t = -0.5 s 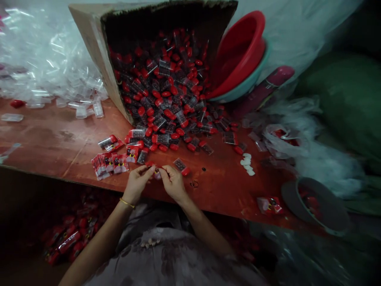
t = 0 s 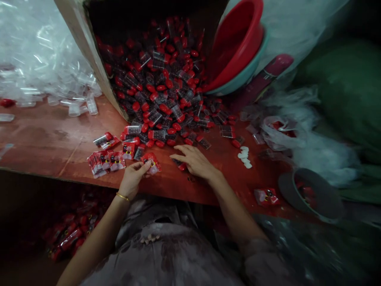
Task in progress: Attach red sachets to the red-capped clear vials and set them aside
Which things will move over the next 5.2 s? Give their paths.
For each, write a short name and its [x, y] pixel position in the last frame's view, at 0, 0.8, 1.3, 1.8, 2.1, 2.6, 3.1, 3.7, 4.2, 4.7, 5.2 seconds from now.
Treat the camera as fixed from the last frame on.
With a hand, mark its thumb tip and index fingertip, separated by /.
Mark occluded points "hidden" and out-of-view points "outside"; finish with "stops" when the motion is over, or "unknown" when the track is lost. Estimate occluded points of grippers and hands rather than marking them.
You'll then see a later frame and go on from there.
red printed sachet: [151, 164] [150, 168] [153, 170] [153, 175] [150, 169] [149, 166] [153, 164] [148, 165] [152, 166] [140, 171] hidden
red-capped clear vial: [179, 164] [173, 164] [166, 191] [167, 184] [162, 181] [157, 179] [155, 171] [153, 174] [155, 173] [145, 173] hidden
left hand: [152, 163]/[149, 168] [149, 165]/[149, 169] [153, 169]/[152, 174] [152, 169]/[151, 175] [158, 174]/[155, 170] [159, 173]/[163, 171] [165, 172]/[167, 169] [157, 170]/[163, 170] [158, 171]/[164, 171] [151, 173]/[156, 174] [58, 211]/[52, 202]
right hand: [184, 161]/[171, 157] [176, 167]/[176, 170] [168, 184]/[170, 198] [170, 179]/[169, 192] [169, 179]/[170, 192] [166, 176]/[164, 189] [164, 178]/[160, 186] [163, 178]/[160, 187] [165, 174]/[158, 183] [151, 174]/[150, 182] [196, 153]/[195, 144]

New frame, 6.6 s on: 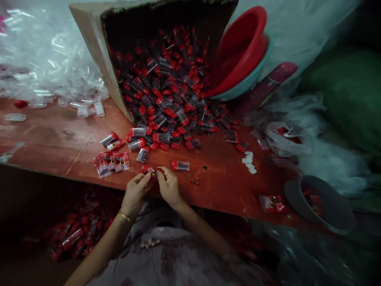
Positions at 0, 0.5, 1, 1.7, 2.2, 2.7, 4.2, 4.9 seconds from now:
red-capped clear vial: [180, 166] [181, 166] [171, 189] [167, 183] [161, 178] [155, 177] [156, 178] [149, 180]
left hand: [153, 173]/[152, 173] [149, 166]/[149, 169] [154, 168]/[155, 172] [163, 176]/[160, 172] [161, 173]/[161, 177] [160, 170]/[163, 170] [161, 174]/[166, 177] [155, 180]/[158, 188]
right hand: [158, 171]/[155, 176] [182, 171]/[181, 159] [180, 187]/[174, 187] [175, 181]/[169, 183] [170, 179]/[165, 178] [165, 179]/[164, 177] [167, 179]/[164, 177] [155, 188]/[149, 178]

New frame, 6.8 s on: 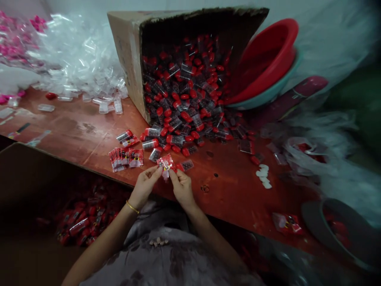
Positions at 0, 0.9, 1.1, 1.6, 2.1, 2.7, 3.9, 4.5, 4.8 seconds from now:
red printed sachet: [166, 165] [160, 164] [159, 165] [162, 170] [166, 176] [161, 168] [159, 163] [172, 169] [173, 169]
red-capped clear vial: [185, 166] [186, 169] [187, 177] [179, 190] [181, 186] [174, 179] [168, 172] [171, 171] [171, 171]
left hand: [165, 170]/[165, 167] [160, 163]/[161, 168] [158, 163]/[160, 168] [162, 166]/[163, 172] [165, 172]/[163, 179] [171, 171]/[172, 172] [169, 172]/[173, 170] [171, 176]/[174, 168] [172, 177]/[176, 170]
right hand: [170, 170]/[168, 180] [187, 170]/[189, 167] [187, 181]/[186, 176] [179, 195]/[177, 190] [178, 189]/[177, 188] [173, 183]/[171, 179] [172, 181]/[170, 178] [178, 174]/[174, 171] [179, 174]/[175, 175]

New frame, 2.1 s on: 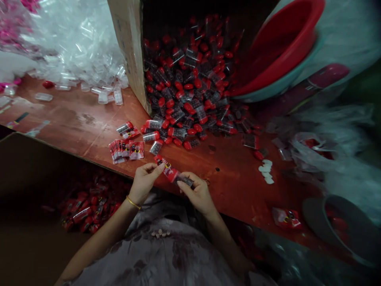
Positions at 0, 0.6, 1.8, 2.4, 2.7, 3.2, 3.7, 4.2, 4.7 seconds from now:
red printed sachet: [166, 168] [161, 161] [160, 155] [173, 162] stops
red-capped clear vial: [182, 179] [175, 172] [169, 165] [171, 164] [172, 164] [173, 165] [171, 164] stops
left hand: [166, 165]/[164, 171] [171, 164]/[173, 164] [170, 165]/[173, 163] [172, 169]/[175, 161] [172, 170]/[176, 163] [171, 171]/[176, 164] [167, 172]/[172, 162] [161, 168]/[166, 165] [162, 166]/[164, 167]
right hand: [179, 182]/[178, 181] [173, 176]/[171, 172] [173, 174]/[171, 171] [179, 167]/[175, 164] [179, 167]/[176, 168] [177, 170]/[173, 168] [167, 169]/[168, 168] stops

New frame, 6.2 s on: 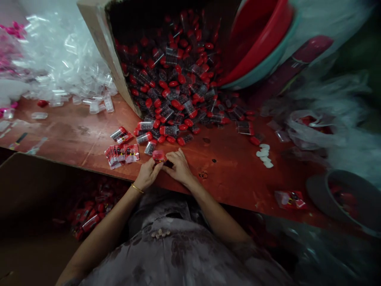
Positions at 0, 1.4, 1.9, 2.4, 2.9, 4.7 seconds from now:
left hand: [162, 162]/[164, 160] [164, 164]/[167, 158] [164, 165]/[167, 159] [158, 162]/[160, 153] [159, 163]/[159, 154] [163, 171]/[165, 161]
right hand: [161, 164]/[162, 161] [170, 161]/[170, 165] [162, 165]/[161, 159] [161, 160]/[161, 159] [161, 162]/[162, 161] [164, 163]/[164, 166]

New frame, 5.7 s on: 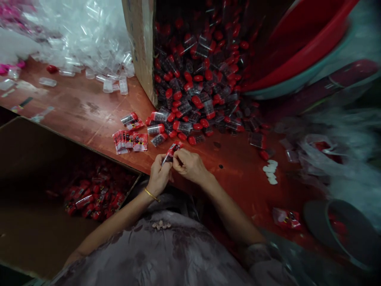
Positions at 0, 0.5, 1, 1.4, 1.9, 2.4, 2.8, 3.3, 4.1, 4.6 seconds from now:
red printed sachet: [173, 151] [176, 144] [179, 154] [180, 149] [169, 148] [170, 146] [168, 164] [161, 158] [162, 161] [159, 161]
red-capped clear vial: [169, 156] [172, 154] [177, 156] [177, 152] [175, 161] [183, 147] [185, 148] [185, 148] [184, 152] [186, 159]
right hand: [176, 157]/[175, 162] [178, 152]/[176, 161] [179, 159]/[177, 158] [178, 159]/[177, 154] [174, 165]/[173, 162] [187, 152]/[188, 147] [175, 162]/[173, 164] [176, 155]/[178, 139] [178, 153]/[180, 145] [192, 159]/[180, 151]

